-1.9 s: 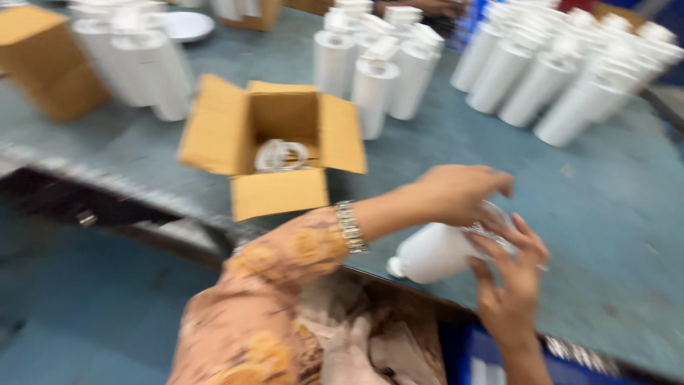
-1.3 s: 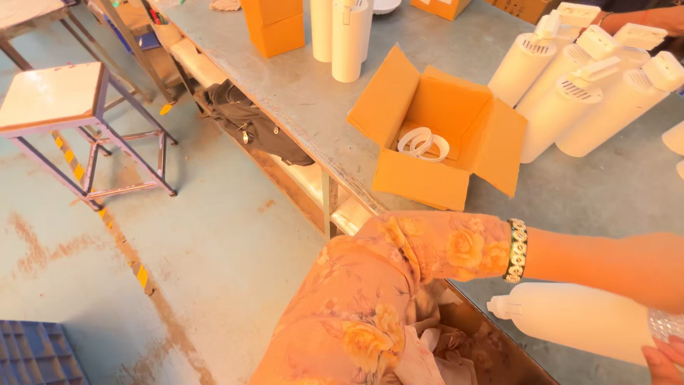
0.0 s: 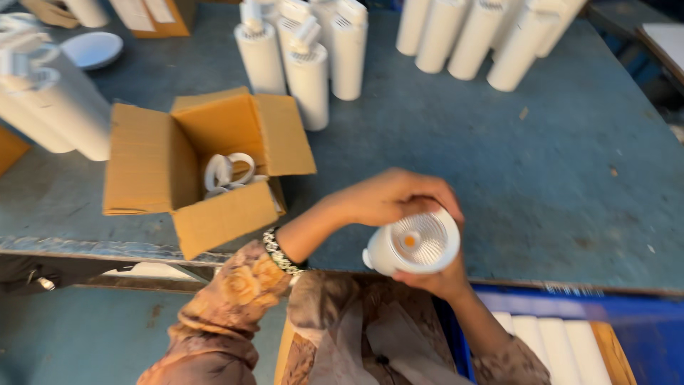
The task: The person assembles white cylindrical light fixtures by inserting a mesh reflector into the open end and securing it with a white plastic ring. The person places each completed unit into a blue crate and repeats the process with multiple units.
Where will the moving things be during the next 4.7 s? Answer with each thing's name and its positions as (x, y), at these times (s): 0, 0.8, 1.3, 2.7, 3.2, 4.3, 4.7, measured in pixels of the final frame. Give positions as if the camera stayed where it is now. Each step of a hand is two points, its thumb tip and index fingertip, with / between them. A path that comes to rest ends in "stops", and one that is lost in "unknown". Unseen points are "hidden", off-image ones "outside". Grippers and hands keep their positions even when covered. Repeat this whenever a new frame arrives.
white cylindrical light fixture: (408, 244) (438, 233) (431, 228) (434, 231) (430, 228) stops
white plastic ring: (424, 238) (447, 227) (452, 214) (466, 217) (462, 213) (465, 207) (463, 202)
left hand: (434, 210)/(456, 213) (410, 255)/(417, 206) (470, 201)/(474, 177) (476, 197)/(484, 193) (480, 200)/(482, 173) (445, 197)/(465, 180) (468, 178)/(469, 164)
right hand: (400, 277)/(420, 212) (422, 265)/(458, 194) (434, 252)/(457, 193) (442, 244)/(467, 233) (438, 241)/(455, 232) (443, 233)/(467, 220) (447, 233)/(464, 225)

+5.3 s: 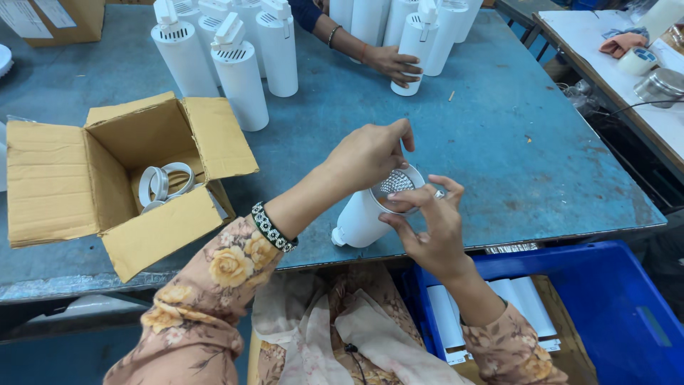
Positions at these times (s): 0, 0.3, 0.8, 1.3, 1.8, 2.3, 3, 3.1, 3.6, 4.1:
white cylindrical light fixture: (374, 210) (372, 208) (368, 208) (371, 208) (369, 203) (369, 212) (359, 208) (357, 209) (350, 210) (351, 210)
white plastic ring: (398, 188) (397, 188) (395, 186) (396, 186) (396, 181) (398, 190) (379, 190) (375, 192) (364, 193) (365, 193)
left hand: (402, 162)/(404, 144) (387, 171)/(401, 153) (391, 160)/(400, 146) (399, 160)/(402, 140) (385, 159)/(391, 137) (393, 170)/(404, 152) (378, 166)/(382, 142) (378, 167)/(376, 140) (367, 171)/(362, 143) (357, 168)/(363, 150)
right hand: (380, 216)/(395, 200) (382, 219)/(404, 201) (379, 217)/(392, 204) (380, 216)/(389, 203) (385, 214)/(400, 193) (380, 222)/(400, 201) (360, 227)/(376, 202) (357, 227)/(371, 205) (349, 232)/(362, 215) (351, 230)/(365, 212)

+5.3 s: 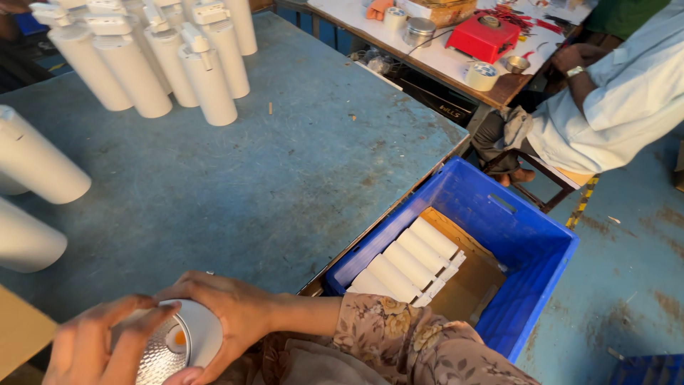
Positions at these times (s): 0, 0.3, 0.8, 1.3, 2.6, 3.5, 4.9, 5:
white cylindrical light fixture: (184, 337) (178, 345) (182, 363) (176, 314) (249, 276) stops
white plastic ring: (152, 346) (139, 355) (135, 378) (130, 335) (205, 322) (197, 331) (203, 325) (206, 323)
left hand: (195, 350)/(157, 307) (177, 355)/(149, 322) (159, 363)/(132, 329) (136, 332)/(105, 308) (197, 318)/(183, 313) (191, 324)/(178, 312) (190, 312)/(184, 310) (194, 311)/(187, 309)
right hand: (195, 381)/(170, 298) outside/(165, 306) outside/(161, 317) (191, 352)/(156, 279) (251, 318)/(199, 285) stops

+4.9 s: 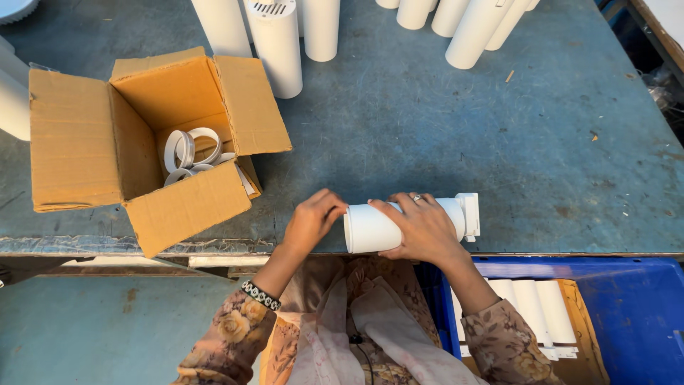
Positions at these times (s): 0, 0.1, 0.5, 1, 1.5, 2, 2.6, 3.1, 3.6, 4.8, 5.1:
white cylindrical light fixture: (407, 224) (408, 223) (408, 224) (407, 223) (405, 222) (404, 222) (403, 224) (405, 222) (408, 224) (414, 207) (455, 261)
white plastic ring: (348, 229) (348, 228) (347, 229) (346, 227) (345, 225) (344, 224) (342, 228) (343, 225) (320, 223) (179, 162) (179, 162)
left hand: (347, 212)/(344, 207) (347, 213)/(344, 207) (345, 212)/(343, 208) (345, 212)/(342, 206) (342, 210)/(340, 209) (345, 210)/(341, 205) (341, 212)/(338, 204) (339, 211)/(336, 207) (336, 211)/(332, 205) (135, 216)/(131, 214) (250, 225)/(247, 217)
right hand: (383, 254)/(372, 200) (383, 254)/(372, 200) (382, 255)/(372, 200) (382, 254)/(371, 200) (381, 254)/(370, 200) (381, 252)/(370, 199) (378, 253)/(367, 202) (378, 253)/(367, 201) (380, 255)/(370, 202) (393, 240)/(430, 186) (428, 269)/(482, 228)

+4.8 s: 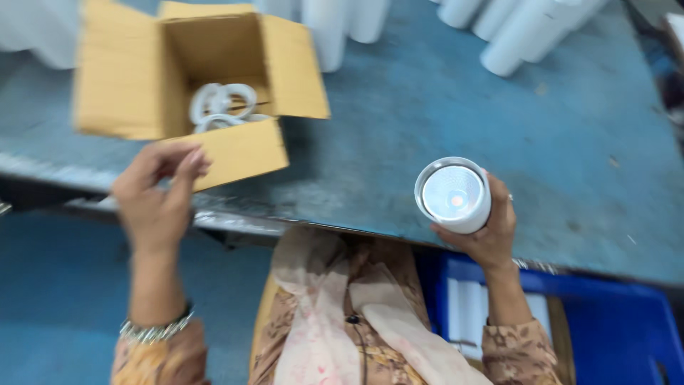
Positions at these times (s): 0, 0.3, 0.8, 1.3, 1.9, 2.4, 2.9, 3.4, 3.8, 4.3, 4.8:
white cylindrical light fixture: (455, 197) (491, 255) (537, 322) outside (627, 381) (632, 356) (576, 327) stops
white cylindrical light fixture: (326, 32) (326, 32) (326, 32) (326, 32) (326, 32) (326, 32) (326, 32) (326, 32) (326, 32) (326, 32) outside
left hand: (197, 152)/(194, 149) (300, 183)/(298, 175) (450, 276)/(450, 270) (569, 296)/(606, 286) (601, 265)/(660, 271) (604, 264)/(652, 267) (604, 265)/(662, 267) (563, 293)/(591, 277) (373, 200)/(377, 187) (365, 185)/(364, 176) (359, 192)/(360, 180)
right hand: (429, 225)/(478, 178) (461, 258)/(530, 224) (509, 336)/(585, 319) (531, 384)/outside (601, 354)/(650, 360) (594, 314)/(621, 311) (525, 317)/(530, 317) (458, 307)/(459, 300) (451, 268)/(452, 261) (381, 25)/outside outside

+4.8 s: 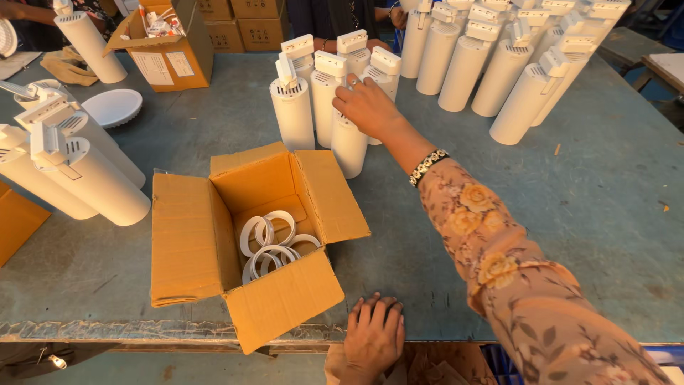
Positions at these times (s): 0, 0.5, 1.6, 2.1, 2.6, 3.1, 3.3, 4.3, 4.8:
white cylindrical light fixture: (349, 134) (453, 212) (482, 279) (494, 292) (493, 290) (489, 292) (488, 293) (492, 295) (495, 298)
left hand: (400, 318)/(398, 303) (400, 312)/(396, 298) (513, 300)/(492, 240) (517, 304)/(514, 256) (525, 242)/(520, 235) (508, 242)/(509, 237) (504, 243)/(511, 239) (510, 244)/(503, 235) (503, 255)/(518, 245)
right hand: (356, 107)/(344, 100) (504, 200)/(507, 192) (531, 281)/(531, 266) (521, 311)/(531, 292) (511, 309)/(514, 296) (510, 307)/(519, 302) (508, 307)/(524, 307) (507, 300)/(517, 283) (505, 317)/(530, 293)

